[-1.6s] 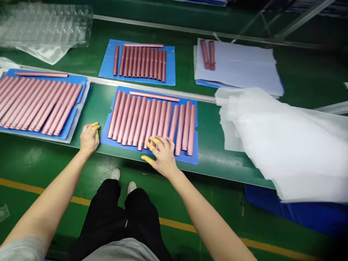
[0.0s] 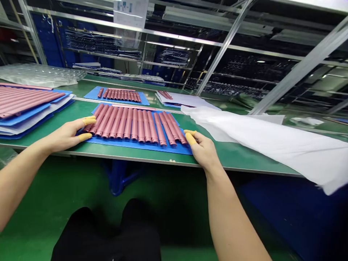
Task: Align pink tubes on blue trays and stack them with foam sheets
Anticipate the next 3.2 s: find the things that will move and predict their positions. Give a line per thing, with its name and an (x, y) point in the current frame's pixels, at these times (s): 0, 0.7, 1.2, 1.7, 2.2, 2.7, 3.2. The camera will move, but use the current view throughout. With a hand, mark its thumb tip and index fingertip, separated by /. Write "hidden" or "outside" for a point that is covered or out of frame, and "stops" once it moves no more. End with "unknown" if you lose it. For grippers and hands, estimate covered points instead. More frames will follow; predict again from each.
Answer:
left hand: (93, 133)/(96, 121) (94, 130)/(100, 126) (103, 137)/(108, 129) (114, 139)/(119, 131) (111, 133)/(117, 130) (105, 126)/(111, 121) (106, 124)/(108, 120)
right hand: (184, 133)/(181, 131) (171, 142)/(168, 135) (179, 139)/(175, 131) (183, 137)/(179, 129) stops

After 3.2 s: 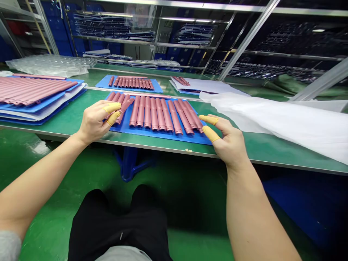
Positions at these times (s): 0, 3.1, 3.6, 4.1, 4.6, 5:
pink tube: (123, 109) (210, 107) stops
left hand: (119, 113)/(121, 109) (115, 126)/(117, 120) (183, 132)/(179, 132) (198, 140)/(193, 137) (187, 137)/(180, 121) (136, 114)/(133, 107)
right hand: (200, 127)/(197, 119) (211, 114)/(213, 109) (212, 114)/(215, 109) (213, 114)/(214, 110) (214, 115)/(215, 109) (212, 113)/(216, 108)

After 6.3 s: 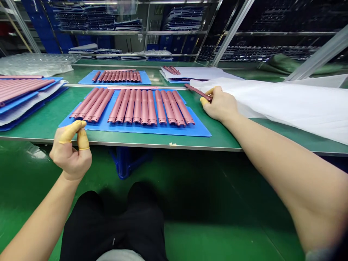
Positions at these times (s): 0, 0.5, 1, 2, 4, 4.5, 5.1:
pink tube: (199, 93) (199, 94) (198, 92) (201, 88) hidden (183, 60) (183, 60)
pink tube: (139, 76) (139, 76) (139, 76) (139, 76) (139, 76) (139, 76) (161, 47)
left hand: (84, 131)/(82, 121) (97, 141)/(97, 132) (100, 141)/(101, 133) (102, 140)/(101, 134) unknown
right hand: (201, 100)/(207, 95) (201, 100)/(207, 96) (202, 100)/(207, 97) (207, 92)/(212, 91) unknown

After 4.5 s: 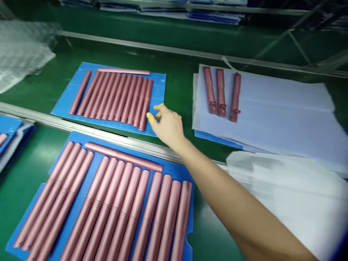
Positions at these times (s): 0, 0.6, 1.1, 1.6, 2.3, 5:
pink tube: (146, 105) (179, 83) outside (50, 229) (56, 213) (52, 221)
right hand: (155, 112)/(158, 105) (148, 125)/(153, 123) outside outside/(39, 250) outside/(44, 246) unknown

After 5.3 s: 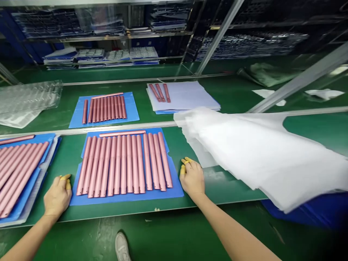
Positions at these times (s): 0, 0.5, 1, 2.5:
left hand: (67, 179)/(68, 175) (65, 178)/(66, 174) (65, 178)/(67, 174) (61, 179)/(59, 174)

